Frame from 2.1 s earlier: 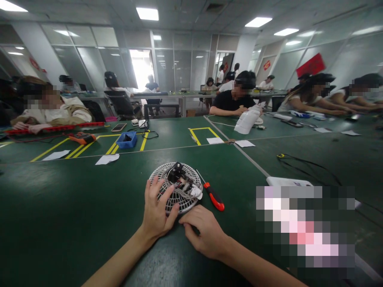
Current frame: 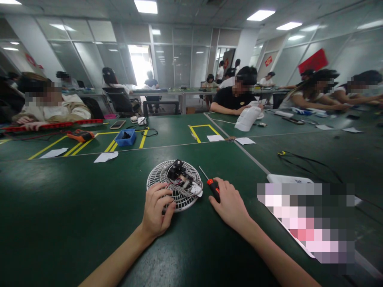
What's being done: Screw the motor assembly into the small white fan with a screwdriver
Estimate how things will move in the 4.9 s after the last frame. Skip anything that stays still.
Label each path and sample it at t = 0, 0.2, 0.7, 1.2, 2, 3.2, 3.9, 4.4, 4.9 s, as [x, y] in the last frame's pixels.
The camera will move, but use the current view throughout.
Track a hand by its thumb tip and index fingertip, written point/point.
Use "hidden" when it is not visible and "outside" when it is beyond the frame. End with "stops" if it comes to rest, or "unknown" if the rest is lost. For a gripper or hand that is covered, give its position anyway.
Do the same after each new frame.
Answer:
screwdriver with red and black handle: [211, 185] [214, 184] [213, 184] [208, 187] [211, 188] [212, 209] [212, 208] [215, 205] [216, 202]
left hand: [170, 201]/[173, 200] [170, 200]/[171, 198] [168, 197]/[170, 196] [167, 196]/[169, 194] [166, 195]/[169, 194] [164, 195]/[169, 192] [165, 195]/[170, 192] [170, 196]/[174, 193] [171, 196]/[176, 195]
right hand: [212, 196]/[211, 181] [214, 192]/[214, 180] [222, 188]/[216, 181] [215, 196]/[213, 186] [210, 203]/[210, 188] [225, 214]/[212, 209] [224, 213]/[212, 208] [226, 211]/[214, 208] [229, 211]/[217, 203]

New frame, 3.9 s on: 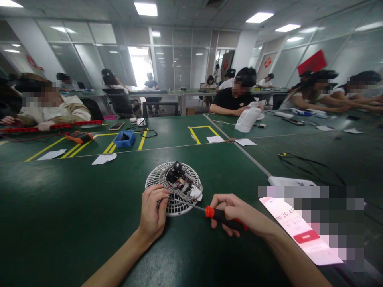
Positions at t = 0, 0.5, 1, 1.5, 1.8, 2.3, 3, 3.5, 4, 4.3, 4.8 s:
screwdriver with red and black handle: [212, 213] [215, 209] [216, 207] [217, 209] [217, 208] [225, 198] [224, 198] stops
left hand: [163, 199]/[168, 195] [168, 199]/[172, 197] [170, 200]/[174, 198] [172, 201]/[177, 198] [171, 202]/[177, 197] [165, 193]/[165, 183] [174, 191]/[179, 181] [175, 192]/[180, 181] [177, 193]/[180, 181] [179, 194]/[180, 180] [181, 195]/[181, 180]
right hand: [225, 218]/[212, 213] [227, 216]/[214, 212] [229, 216]/[217, 207] [219, 216]/[218, 211] [218, 214]/[219, 208] [223, 202]/[228, 199] [222, 202]/[227, 199] [221, 202]/[228, 198] [219, 210]/[225, 200] [219, 202]/[222, 201] [217, 206]/[219, 195]

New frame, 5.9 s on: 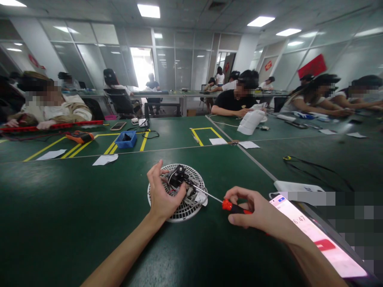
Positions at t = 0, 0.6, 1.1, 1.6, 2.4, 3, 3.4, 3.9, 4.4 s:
left hand: [183, 184]/[161, 160] [185, 184]/[177, 170] [186, 186]/[179, 169] [185, 186]/[177, 170] [185, 186]/[175, 170] [185, 186]/[174, 171] stops
right hand: [226, 217]/[225, 203] [226, 209]/[223, 204] [231, 205]/[226, 202] [232, 214]/[226, 203] [227, 207]/[232, 204] [227, 203]/[229, 204] [225, 205]/[228, 209] [225, 199]/[226, 211] [224, 198]/[226, 209]

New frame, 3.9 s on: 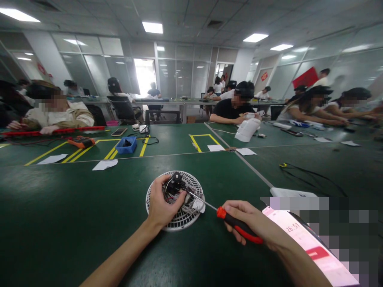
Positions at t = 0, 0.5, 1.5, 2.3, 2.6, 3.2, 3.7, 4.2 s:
right hand: [220, 205]/[222, 217] [220, 204]/[222, 215] [229, 210]/[227, 209] [225, 209]/[223, 207] [224, 214]/[225, 204] [226, 209]/[225, 202] [225, 204]/[221, 207] [226, 204]/[225, 203]

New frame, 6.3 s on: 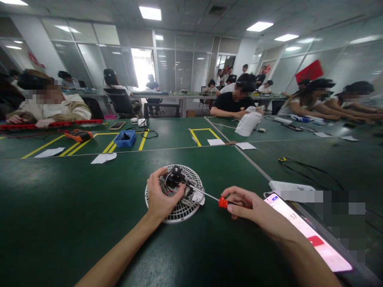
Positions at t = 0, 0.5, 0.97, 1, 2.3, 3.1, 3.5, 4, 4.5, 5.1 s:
right hand: [224, 203]/[221, 198] [226, 201]/[223, 192] [221, 196]/[217, 200] [221, 197]/[217, 200] [225, 196]/[222, 197] [227, 197]/[225, 194] [228, 200]/[229, 193] [229, 193]/[226, 194] [229, 193]/[224, 194] [229, 196]/[228, 190]

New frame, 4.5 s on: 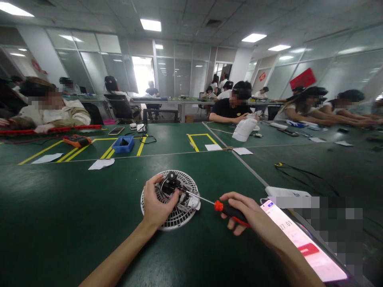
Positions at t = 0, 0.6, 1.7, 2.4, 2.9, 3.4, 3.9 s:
screwdriver with red and black handle: [220, 206] [220, 204] [221, 205] [220, 204] [220, 203] [219, 205] [225, 196]
right hand: [225, 199]/[220, 200] [225, 203]/[224, 197] [223, 201]/[222, 199] [224, 202]/[223, 199] [224, 210]/[228, 204] [221, 211]/[221, 207] [226, 199]/[223, 194]

